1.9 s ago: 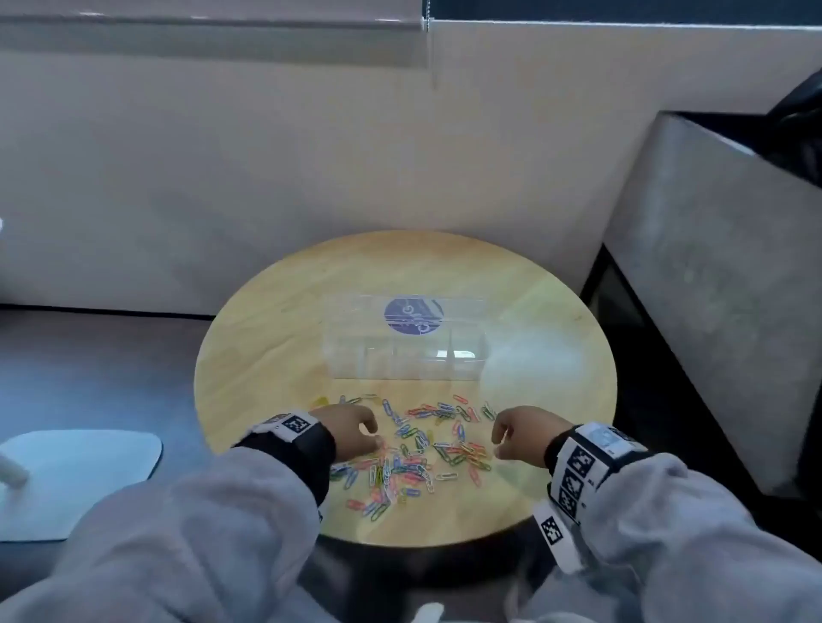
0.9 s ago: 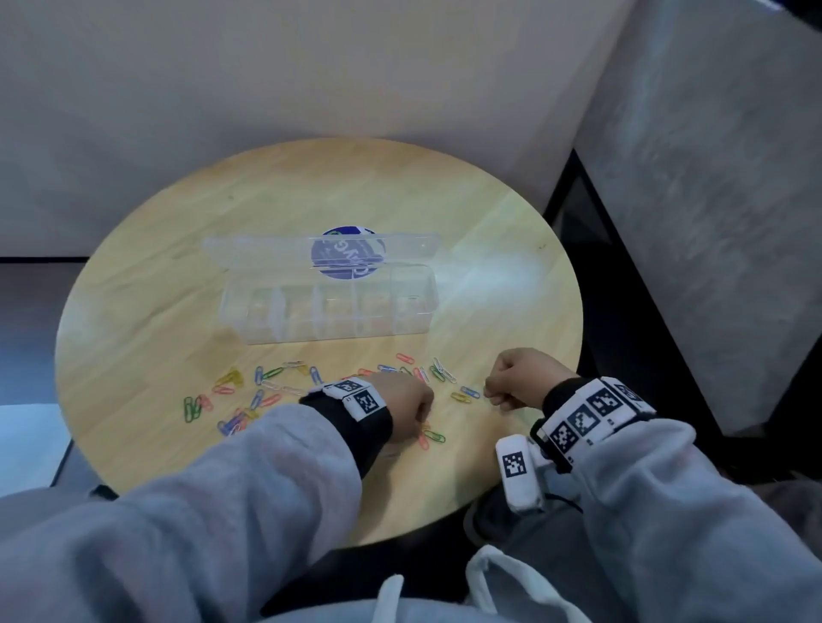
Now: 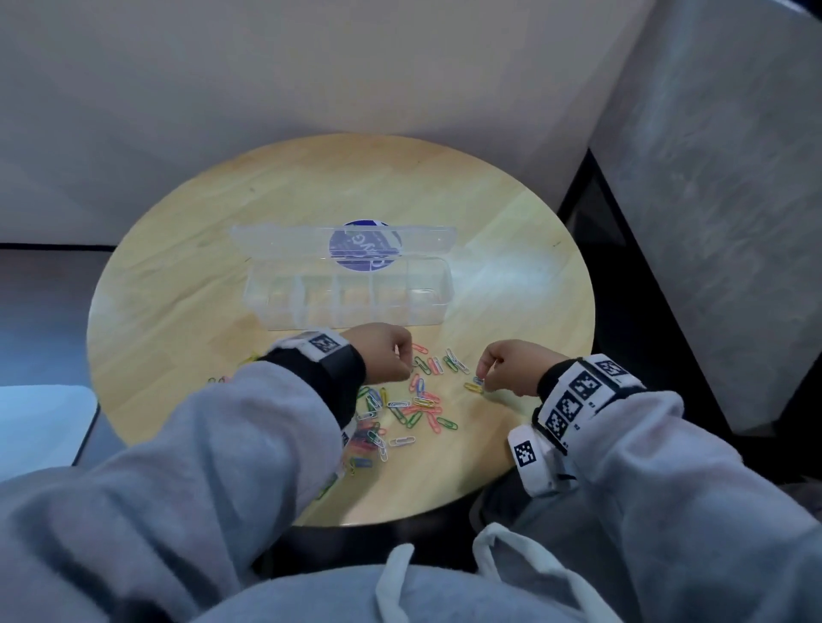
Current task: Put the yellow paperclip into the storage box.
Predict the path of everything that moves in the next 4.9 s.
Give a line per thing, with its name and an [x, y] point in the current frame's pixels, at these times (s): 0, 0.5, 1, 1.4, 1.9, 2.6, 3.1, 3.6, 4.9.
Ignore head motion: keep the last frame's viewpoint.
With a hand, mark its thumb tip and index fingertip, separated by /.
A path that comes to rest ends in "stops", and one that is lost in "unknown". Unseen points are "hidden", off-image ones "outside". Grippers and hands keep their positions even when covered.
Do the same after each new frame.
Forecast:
bunch of yellow paperclips: hidden hidden hidden [445, 371] [443, 372] hidden hidden hidden [430, 276]
left hand: [405, 366]/[409, 365] [423, 402]/[429, 398] [393, 365]/[384, 368] [360, 379]/[355, 376] [329, 347]/[343, 346] [389, 394]/[373, 388] [385, 402]/[375, 396] [357, 357]/[352, 356] [426, 240]/[445, 249]
right hand: [488, 382]/[480, 380] [479, 381]/[479, 390] [460, 379]/[467, 371] [447, 378]/[448, 370] [434, 359]/[425, 363] [409, 370]/[393, 369] [415, 379]/[412, 382] [414, 349]/[419, 353] [450, 272]/[432, 263]

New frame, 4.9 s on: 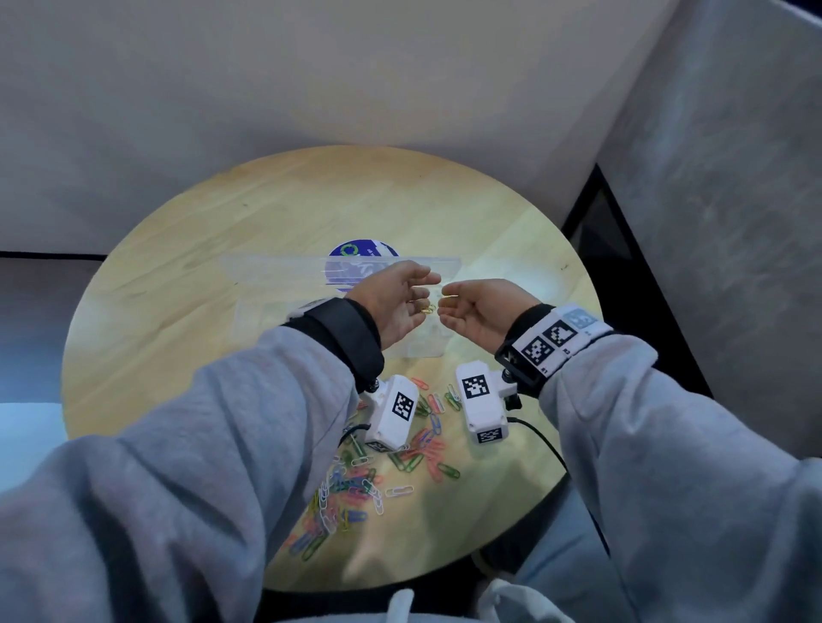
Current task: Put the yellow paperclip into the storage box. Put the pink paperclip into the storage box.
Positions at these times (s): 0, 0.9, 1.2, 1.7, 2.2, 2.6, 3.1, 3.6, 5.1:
bunch of yellow paperclips: [432, 308] [425, 323] stops
bunch of pink paperclips: hidden hidden hidden hidden [488, 389] [499, 393] [489, 404] hidden [471, 382]
left hand: [428, 272]/[449, 282] [412, 450]/[404, 442] [414, 459]/[409, 456] [396, 417]/[390, 413] [408, 412]/[412, 412] [419, 435]/[425, 426] [421, 436]/[420, 425] [404, 412]/[399, 410] [380, 395]/[375, 393]
right hand: [453, 306]/[434, 296] [435, 469]/[441, 438] [429, 455]/[435, 446] [442, 440]/[443, 448] [483, 374]/[474, 379] [478, 364]/[486, 384] [464, 383]/[473, 394] [443, 401]/[446, 398] [458, 368]/[461, 368]

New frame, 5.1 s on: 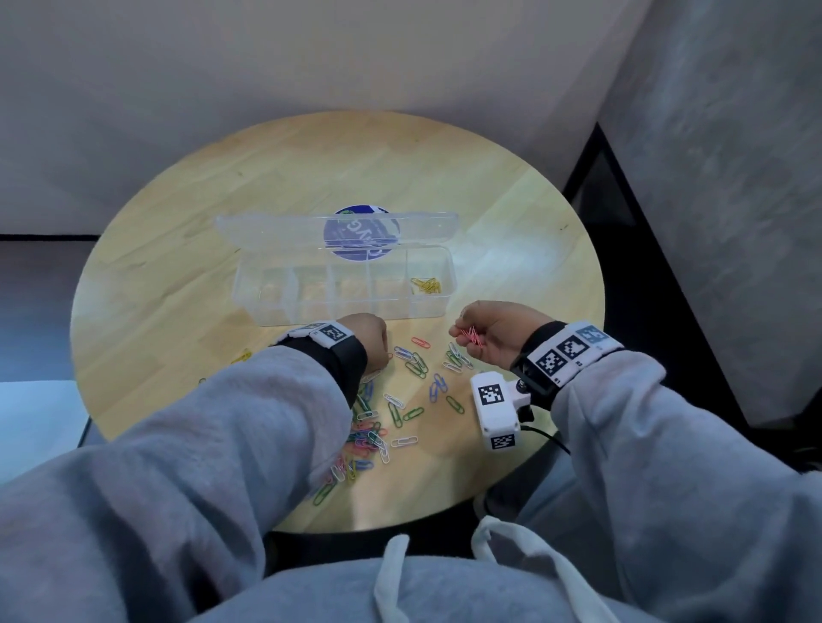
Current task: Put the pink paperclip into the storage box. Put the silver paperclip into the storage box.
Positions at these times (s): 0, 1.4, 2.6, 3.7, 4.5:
bunch of pink paperclips: [471, 337] hidden hidden [392, 289] [392, 289]
left hand: [383, 353]/[378, 353] [362, 366]/[361, 359] [365, 325]/[357, 318] [390, 271]/[402, 258] [402, 350]/[411, 349]
right hand: [458, 324]/[461, 322] [429, 353]/[431, 352] [424, 318]/[406, 312] [439, 285]/[421, 284] [473, 361]/[470, 355]

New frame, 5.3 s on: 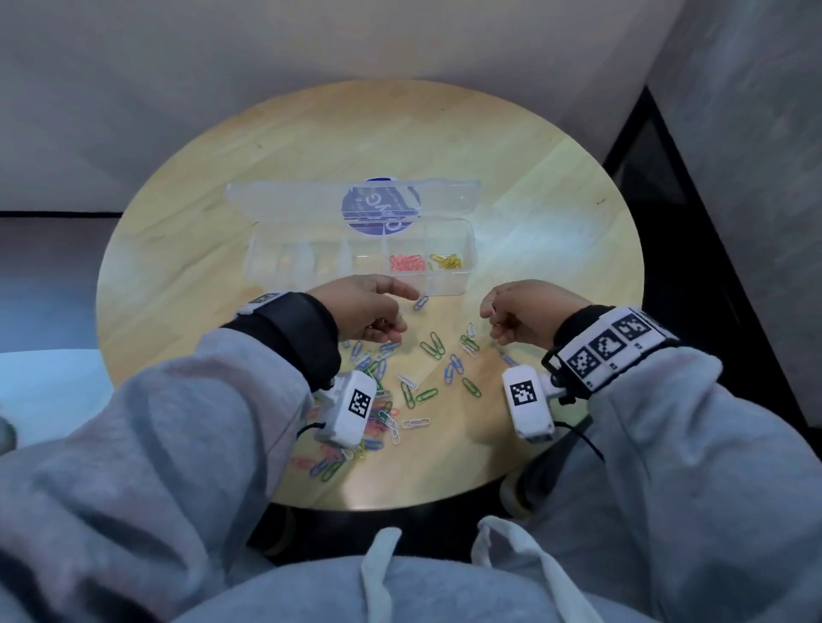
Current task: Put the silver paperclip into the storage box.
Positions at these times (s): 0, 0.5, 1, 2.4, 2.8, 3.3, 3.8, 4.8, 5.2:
bunch of silver paperclips: hidden hidden hidden hidden hidden hidden [499, 322] [397, 241] [384, 252]
left hand: [390, 316]/[417, 301] [403, 327]/[413, 319] [405, 354]/[411, 349] [388, 342]/[385, 340] [401, 344]/[409, 335] [428, 386]/[420, 381] [423, 424]/[418, 420] [345, 204]/[350, 223] [337, 174]/[366, 210]
right hand: [506, 315]/[487, 318] [477, 326]/[490, 328] [484, 325]/[494, 326] [487, 358]/[478, 362] [484, 348]/[477, 347] [480, 358]/[479, 363] [479, 317]/[466, 321] [408, 249]/[377, 227] [390, 241]/[365, 219]

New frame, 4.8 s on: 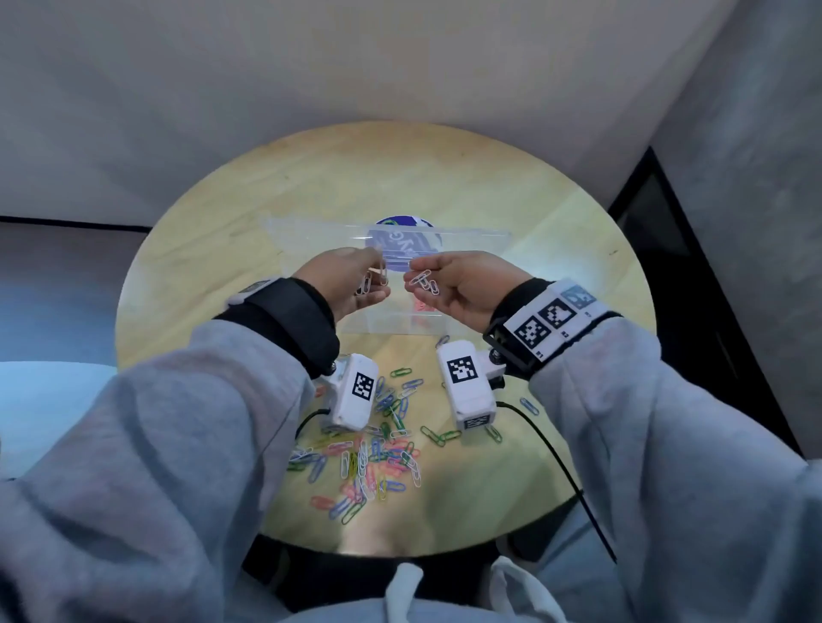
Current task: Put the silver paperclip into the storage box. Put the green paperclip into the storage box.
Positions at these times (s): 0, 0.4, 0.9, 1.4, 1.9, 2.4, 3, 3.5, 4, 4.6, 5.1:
bunch of silver paperclips: [425, 283] [411, 291] [394, 300] stops
left hand: [382, 246]/[386, 265] [377, 218]/[399, 251] [438, 370]/[439, 356] [458, 437]/[439, 421] [436, 419]/[445, 420] [433, 429]/[451, 424] [399, 353]/[410, 352] [403, 348]/[415, 360] [396, 358]/[391, 360] [401, 379]/[401, 372] [401, 378]/[399, 378]
right hand: [440, 293]/[413, 270] [423, 284]/[402, 262] [498, 348]/[492, 354] [503, 433]/[504, 432] [496, 434]/[501, 434] [504, 392]/[511, 386] [458, 389]/[464, 376] [454, 392]/[460, 390] [478, 390]/[482, 397] [505, 352]/[506, 355] [491, 379]/[484, 367]

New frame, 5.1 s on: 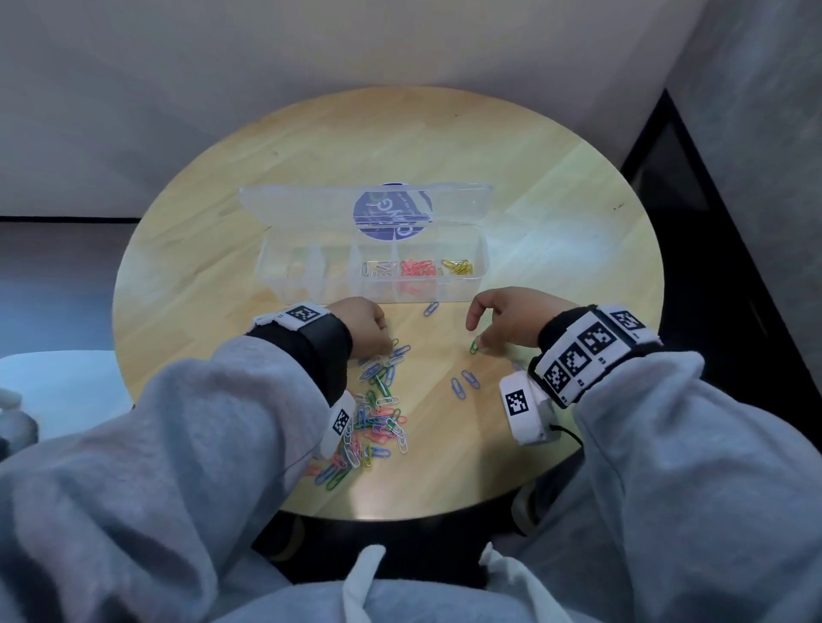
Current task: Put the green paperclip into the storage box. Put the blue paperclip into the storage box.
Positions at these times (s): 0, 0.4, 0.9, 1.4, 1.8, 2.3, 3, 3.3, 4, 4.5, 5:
bunch of green paperclips: hidden hidden [278, 283] [341, 262] [337, 265] stops
bunch of blue paperclips: [464, 383] [464, 383] [464, 383] [464, 383] [464, 383] [464, 383] [459, 378] [456, 376] [482, 343] [503, 316] [510, 325]
left hand: [386, 345]/[382, 345] [361, 327]/[350, 318] [235, 232]/[266, 250] [241, 198]/[313, 213] [250, 194]/[303, 207] [386, 330]/[388, 314] [405, 365]/[395, 355] [411, 337]/[407, 340] [425, 309]/[425, 299] [430, 324]/[423, 325] [420, 332]/[415, 334]
right hand: [478, 343]/[471, 331] [486, 348]/[482, 354] [349, 302]/[342, 289] [333, 242]/[315, 234] [359, 250]/[334, 241] [478, 352]/[494, 353] [457, 378]/[472, 358] [465, 370]/[457, 368] [476, 362]/[467, 356] [505, 324]/[490, 317] [496, 313]/[488, 310]

